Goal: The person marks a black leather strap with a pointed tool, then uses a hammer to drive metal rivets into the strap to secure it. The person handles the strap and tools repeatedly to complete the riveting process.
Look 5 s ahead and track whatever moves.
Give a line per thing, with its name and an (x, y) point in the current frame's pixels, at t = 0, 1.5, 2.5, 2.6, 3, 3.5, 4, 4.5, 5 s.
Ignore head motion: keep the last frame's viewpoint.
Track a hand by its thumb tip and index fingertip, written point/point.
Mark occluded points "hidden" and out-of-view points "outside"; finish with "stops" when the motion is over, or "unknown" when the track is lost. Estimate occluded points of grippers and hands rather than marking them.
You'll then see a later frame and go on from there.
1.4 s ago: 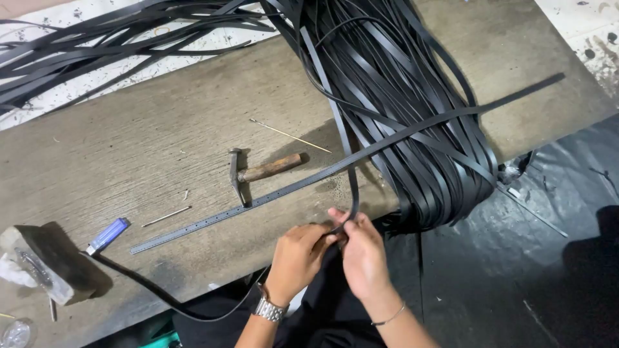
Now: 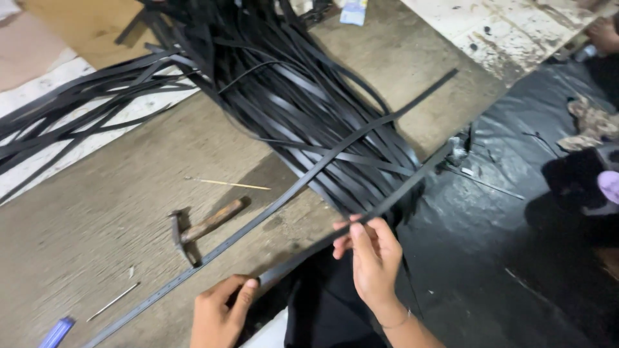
plain black leather strap: (372, 215) (294, 213) (309, 194) (287, 210) (286, 212) stops
black leather template strap with punched holes: (295, 188) (295, 188) (295, 188) (295, 188) (294, 193) (296, 198) (297, 201) (287, 208) (283, 211)
left hand: (255, 281)/(257, 290) (171, 333)/(153, 321) (162, 342)/(143, 328) (161, 343)/(143, 327) (162, 341)/(146, 325) (164, 339)/(148, 322) (164, 338)/(148, 322) (147, 317)/(134, 305) (151, 321)/(148, 309)
right hand: (356, 227)/(349, 224) (251, 268)/(243, 252) (273, 232)/(271, 227) (255, 239)/(250, 237) (223, 252)/(220, 246) (224, 259)/(222, 250) (223, 262)/(223, 254) (223, 264)/(221, 259) (223, 264)/(219, 262)

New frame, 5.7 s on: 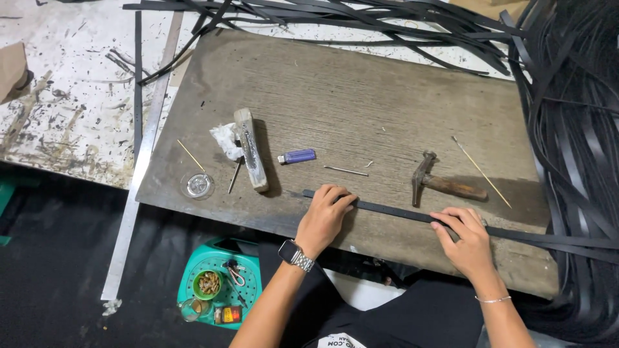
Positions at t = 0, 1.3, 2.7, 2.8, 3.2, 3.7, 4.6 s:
plain black leather strap: (513, 237) (529, 239) (556, 247) (553, 243) (538, 241) (491, 237) (494, 238)
black leather template strap with punched holes: (513, 234) (531, 235) (559, 239) (556, 236) (536, 232) (485, 232) (487, 232)
thin pointed marking stick with grey end: (482, 172) (482, 172) (481, 169) (479, 167) (480, 170) (379, 164) (395, 190)
right hand: (433, 222)/(432, 216) (435, 221)/(435, 217) (505, 198)/(510, 189) (501, 196)/(503, 195) (478, 192)/(485, 172) (383, 203)/(369, 189) (362, 200)/(359, 207)

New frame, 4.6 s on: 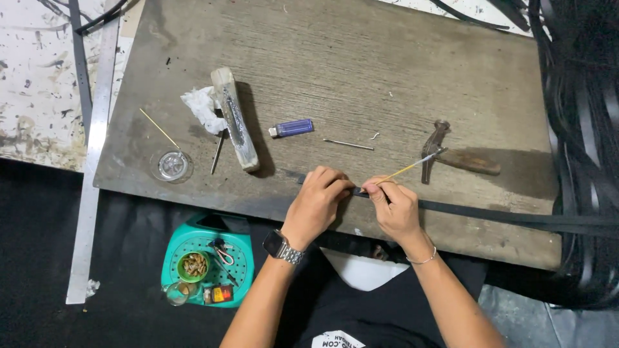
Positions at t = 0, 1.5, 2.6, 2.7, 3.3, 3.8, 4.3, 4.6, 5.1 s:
plain black leather strap: (513, 221) (514, 218) (519, 219) (519, 219) (522, 218) (530, 220) stops
black leather template strap with punched holes: (513, 218) (514, 215) (519, 216) (520, 216) (522, 215) (531, 217) stops
thin pointed marking stick with grey end: (404, 169) (407, 179) (440, 178) (440, 181) (443, 178) (460, 179) (465, 188) (460, 191) (441, 200)
left hand: (348, 191)/(351, 188) (350, 192)/(354, 188) (352, 190)/(356, 187) (351, 190)/(356, 187) (352, 189)/(358, 186) (356, 193)/(360, 183) (401, 200)/(403, 194) stops
right hand: (368, 181)/(364, 189) (374, 185)/(375, 194) (403, 188)/(401, 197) (405, 189)/(401, 196) (403, 186)/(403, 196) (424, 189)/(416, 195) (426, 191)/(417, 197) (420, 194)/(413, 195) (413, 196)/(406, 199)

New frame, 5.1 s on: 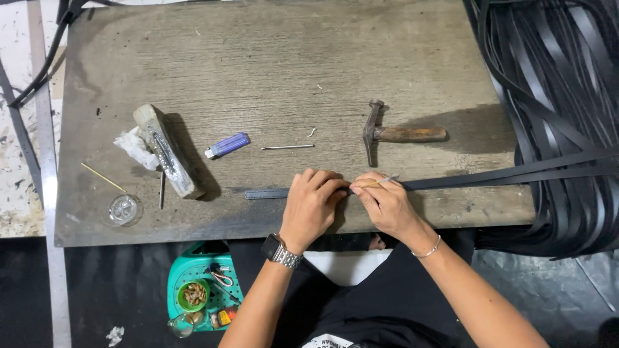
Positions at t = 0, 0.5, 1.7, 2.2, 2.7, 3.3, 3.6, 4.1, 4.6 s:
plain black leather strap: (469, 182) (468, 182) (479, 182) (477, 182) (477, 181) (478, 180) (477, 180) (488, 181) (487, 181)
black leather template strap with punched holes: (469, 178) (468, 178) (479, 178) (478, 178) (478, 177) (478, 177) (477, 177) (488, 177) (488, 177)
thin pointed marking stick with grey end: (375, 184) (406, 167) (416, 158) (423, 163) (403, 179) (433, 173) (411, 183) (460, 164) (455, 170)
left hand: (347, 193)/(347, 188) (346, 192)/(346, 187) (352, 194)/(351, 183) (373, 191)/(375, 184) (373, 191)/(373, 186) (372, 191)/(374, 187) (373, 190)/(374, 186) (374, 191)/(375, 187) (394, 190)/(397, 181)
right hand: (352, 186)/(349, 190) (371, 179)/(367, 182) (385, 176)/(384, 185) (388, 175)/(384, 180) (380, 183)/(377, 187) (395, 179)/(394, 186) (390, 182)/(389, 190) (419, 174)/(413, 181) (417, 178)/(417, 189)

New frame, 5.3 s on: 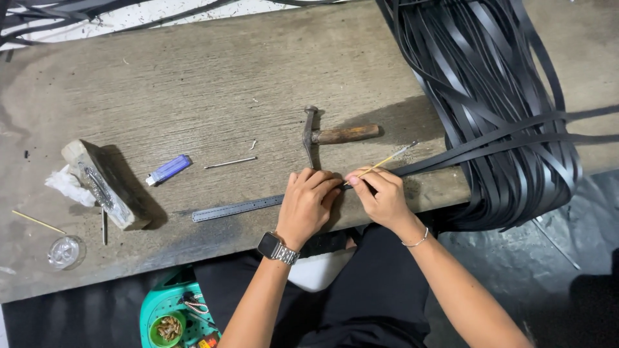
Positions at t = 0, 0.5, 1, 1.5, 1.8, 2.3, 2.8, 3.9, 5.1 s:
plain black leather strap: (416, 169) (416, 168) (425, 167) (431, 166) (422, 168) (420, 169) (426, 168) (431, 169) (424, 174)
black leather template strap with punched holes: (416, 166) (415, 165) (425, 164) (432, 162) (422, 164) (420, 165) (426, 165) (431, 162) (421, 166)
thin pointed marking stick with grey end: (381, 163) (374, 169) (404, 153) (438, 150) (397, 157) (387, 161) (431, 160) (350, 159) (344, 160)
left hand: (338, 189)/(340, 184) (338, 190)/(339, 185) (339, 192)/(339, 182) (349, 188)/(351, 182) (349, 188)/(352, 182) (348, 189)/(351, 182) (348, 188)/(350, 182) (254, 209)/(257, 203) (319, 285)/(318, 263)
right hand: (350, 175)/(348, 180) (346, 177)/(346, 181) (370, 168)/(366, 174) (398, 157)/(386, 164) (365, 168)/(359, 175) (360, 173)/(359, 179) (393, 163)/(383, 166) (375, 159)/(364, 153) (377, 178)/(376, 175)

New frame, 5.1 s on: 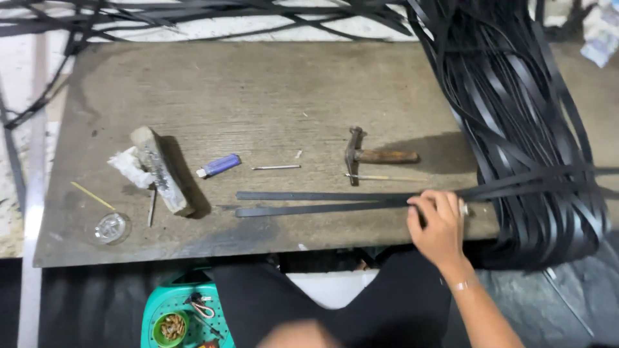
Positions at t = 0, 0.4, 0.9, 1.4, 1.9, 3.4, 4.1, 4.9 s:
plain black leather strap: (462, 198) (465, 201) (468, 204) (457, 185) (417, 163) (370, 127) stops
slim silver metal punch: (277, 167) (277, 167) (277, 167) (277, 167) (277, 167) (277, 167) (287, 161) (305, 194)
left hand: (395, 266)/(399, 245) (297, 220)/(300, 212) (301, 225)/(302, 227) (318, 225)/(321, 224) (322, 212)/(324, 206) (280, 171)/(277, 160) (281, 163)/(276, 162) (313, 200)/(309, 192)
right hand: (415, 197)/(414, 194) (413, 220)/(410, 199) (422, 222)/(426, 203) (389, 145)/(381, 144) (369, 157)/(355, 165) (323, 228)/(322, 192) (324, 239)/(325, 197) (324, 236)/(326, 196)

